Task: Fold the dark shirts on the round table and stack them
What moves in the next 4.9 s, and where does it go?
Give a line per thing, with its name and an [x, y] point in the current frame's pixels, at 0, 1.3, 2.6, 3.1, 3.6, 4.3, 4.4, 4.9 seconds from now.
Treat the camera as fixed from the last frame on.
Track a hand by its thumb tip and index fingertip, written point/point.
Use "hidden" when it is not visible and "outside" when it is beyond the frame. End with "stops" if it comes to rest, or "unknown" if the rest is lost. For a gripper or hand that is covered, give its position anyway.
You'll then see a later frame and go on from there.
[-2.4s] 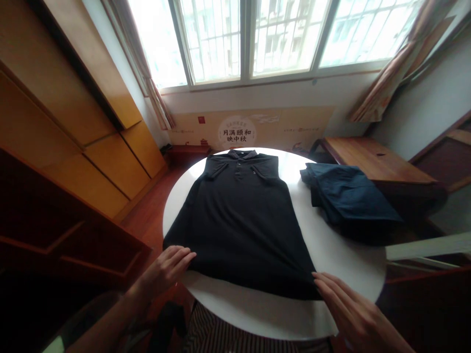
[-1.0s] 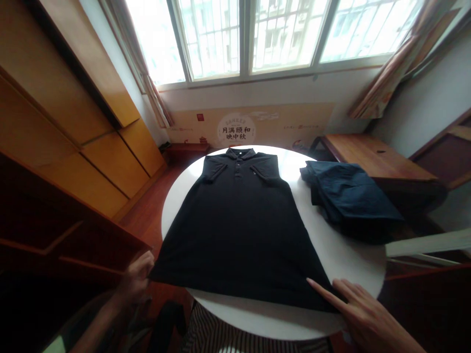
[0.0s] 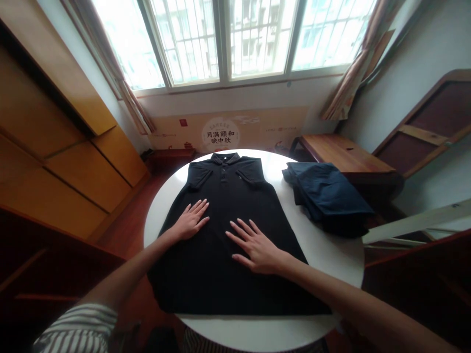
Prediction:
black polo shirt: [226, 224] [224, 222] [249, 230] [256, 227] [267, 224] [264, 224] stops
left hand: [208, 220]/[210, 206] [138, 274]/[140, 260] [230, 141]/[226, 137] unknown
right hand: [234, 260]/[226, 234] [132, 305]/[136, 260] unknown

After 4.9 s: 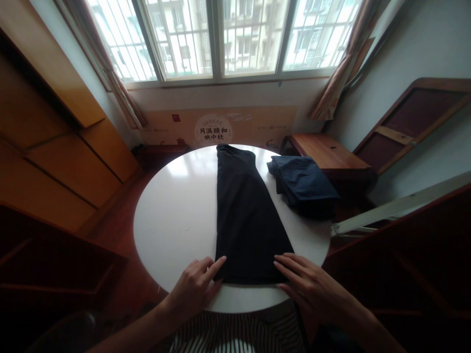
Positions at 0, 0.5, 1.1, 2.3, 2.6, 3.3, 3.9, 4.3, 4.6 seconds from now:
black polo shirt: [247, 210] [247, 209] [246, 209] [246, 209] [246, 209] [246, 209] [241, 213] [236, 233] [239, 220]
left hand: [216, 275]/[227, 260] [213, 281]/[226, 269] [223, 181]/[226, 182] [237, 171]/[237, 164] [237, 170]/[237, 164] [205, 283]/[220, 277] [212, 266]/[229, 263] [168, 335]/[193, 331] [197, 196]/[200, 198]
right hand: [284, 279]/[272, 264] [315, 283]/[289, 269] [247, 203]/[236, 199] [230, 237]/[223, 213] [241, 295]/[223, 258] [295, 289]/[280, 271] [284, 279]/[269, 265] unknown

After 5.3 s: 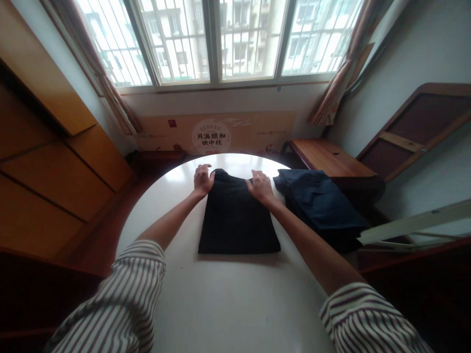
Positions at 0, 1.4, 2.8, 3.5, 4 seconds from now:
left hand: [216, 172]/[214, 168] [204, 251]/[219, 242] unknown
right hand: [239, 181]/[242, 174] [271, 253]/[257, 245] [251, 169]/[254, 171] [237, 214]/[231, 205] [253, 248]/[246, 230]

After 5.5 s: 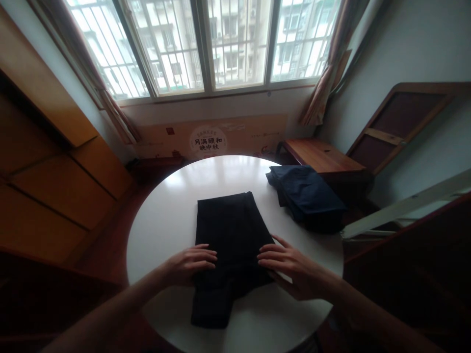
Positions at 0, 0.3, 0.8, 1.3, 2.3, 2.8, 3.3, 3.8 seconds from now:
black polo shirt: [230, 247] [231, 230] [228, 212] [228, 209] [228, 209] [208, 230] [228, 244] [225, 242]
left hand: [205, 278]/[217, 268] [207, 262]/[209, 262] [201, 201]/[205, 203] [205, 199]/[206, 204] [203, 230]/[214, 218] [218, 190]/[221, 179] [209, 192]/[209, 193] [211, 206]/[211, 199]
right hand: [273, 277]/[252, 264] [261, 281]/[241, 258] [250, 201]/[249, 190] [241, 194]/[244, 190] [240, 197]/[242, 186] [220, 216]/[213, 203] [230, 223]/[230, 214] [245, 264]/[234, 251]

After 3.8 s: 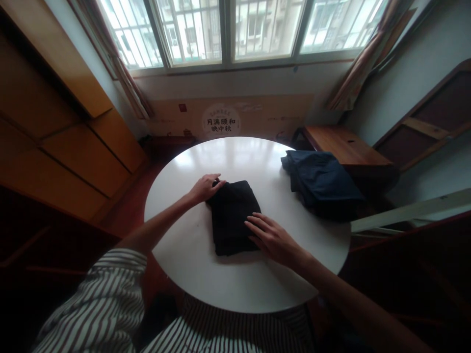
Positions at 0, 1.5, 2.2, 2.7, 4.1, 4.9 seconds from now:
black polo shirt: [234, 217] [237, 215] [237, 215] [235, 210] [236, 184] [238, 194]
left hand: [223, 184]/[223, 177] [231, 241]/[225, 245] [224, 242]/[220, 246] [254, 238]/[259, 234] [225, 200]/[232, 195] [231, 222]/[231, 220]
right hand: [251, 238]/[241, 226] [231, 180]/[234, 182] [267, 234]/[258, 232] [271, 241]/[262, 242] [253, 202]/[255, 204] [262, 218]/[255, 219]

